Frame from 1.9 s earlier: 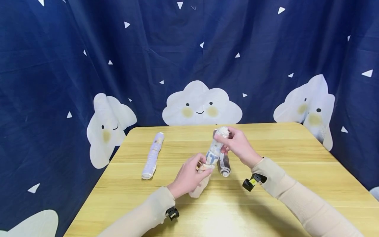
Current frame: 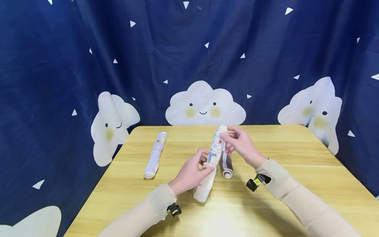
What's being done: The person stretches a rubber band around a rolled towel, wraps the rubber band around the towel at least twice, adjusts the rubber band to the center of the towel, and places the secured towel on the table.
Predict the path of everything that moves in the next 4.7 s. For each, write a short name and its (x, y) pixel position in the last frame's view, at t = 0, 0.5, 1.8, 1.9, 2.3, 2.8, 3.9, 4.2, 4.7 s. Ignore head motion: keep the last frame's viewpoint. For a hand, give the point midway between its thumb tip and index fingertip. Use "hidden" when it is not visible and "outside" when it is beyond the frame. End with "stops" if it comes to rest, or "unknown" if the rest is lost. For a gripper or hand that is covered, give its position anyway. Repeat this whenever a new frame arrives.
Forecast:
rolled cream patterned towel: (211, 163) (197, 157) (176, 152) (175, 152) (174, 155) stops
left hand: (212, 162) (199, 154) (175, 147) (174, 147) (174, 150) (174, 150) (197, 147) (204, 148) (214, 145)
right hand: (221, 132) (227, 137) (232, 144) (232, 144) (233, 145) (232, 145) (242, 150) (244, 152) (243, 156)

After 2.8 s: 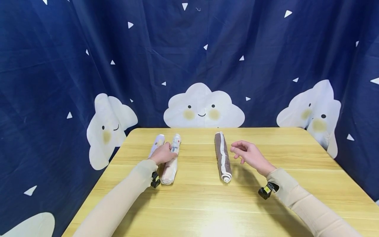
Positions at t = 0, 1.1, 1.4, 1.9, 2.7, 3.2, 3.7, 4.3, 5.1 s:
rolled brown towel with white trim: (223, 157) (223, 157) (223, 157) (223, 157) (222, 158) (221, 158) (217, 158) (218, 162) (214, 168)
left hand: (172, 153) (196, 149) (203, 150) (212, 148) (220, 148) (220, 149) (220, 147) (223, 146) (219, 151)
right hand: (231, 149) (241, 153) (243, 155) (242, 159) (237, 159) (239, 159) (240, 159) (242, 161) (243, 162)

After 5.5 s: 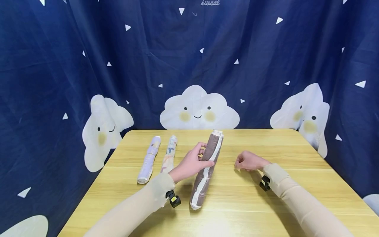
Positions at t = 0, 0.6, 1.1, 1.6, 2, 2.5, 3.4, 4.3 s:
rolled brown towel with white trim: (207, 169) (202, 170) (198, 171) (197, 174) (196, 175) (196, 176) (195, 176) (198, 180)
thin yellow rubber band: (236, 167) (229, 170) (224, 172) (226, 168) (231, 167) (227, 165) (222, 156) (223, 151)
left hand: (212, 155) (207, 154) (204, 155) (206, 155) (205, 157) (206, 157) (205, 158) (213, 166)
right hand: (236, 169) (229, 167) (225, 170) (227, 167) (231, 166) (227, 166) (220, 156) (218, 153)

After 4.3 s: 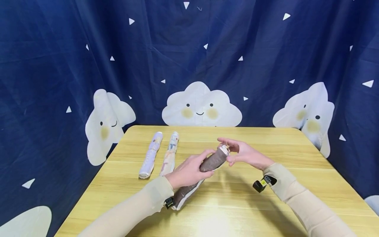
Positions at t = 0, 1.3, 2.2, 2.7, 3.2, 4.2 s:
thin yellow rubber band: (226, 149) hidden (210, 153) (211, 155) (202, 150) (213, 163)
left hand: (215, 163) (217, 168) (206, 154) (209, 154) (201, 152) (211, 167)
right hand: (221, 150) (216, 163) (222, 165) (214, 160) (221, 139) (213, 160)

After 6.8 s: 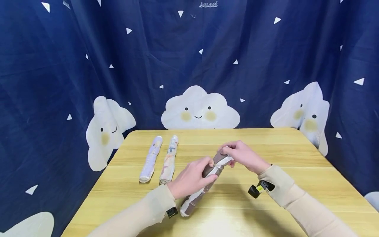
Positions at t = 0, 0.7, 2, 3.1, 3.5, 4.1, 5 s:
rolled brown towel with white trim: (205, 180) (201, 180) (203, 188) (204, 177) (202, 180) (204, 182) (208, 174)

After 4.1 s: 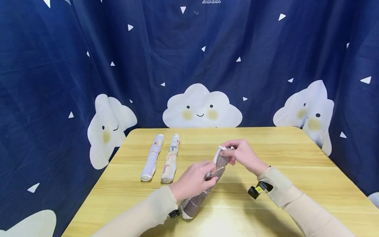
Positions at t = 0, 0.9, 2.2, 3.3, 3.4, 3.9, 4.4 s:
rolled brown towel with white trim: (207, 182) (210, 173) (211, 171) (211, 172) (211, 174) (209, 174) (214, 172)
thin yellow rubber band: (220, 169) (219, 163) (220, 161) (217, 168) (217, 168) (214, 165) (221, 165)
left hand: (214, 178) (215, 174) (218, 165) (213, 177) (212, 175) (210, 171) (218, 170)
right hand: (220, 152) (227, 147) (223, 148) (225, 146) stops

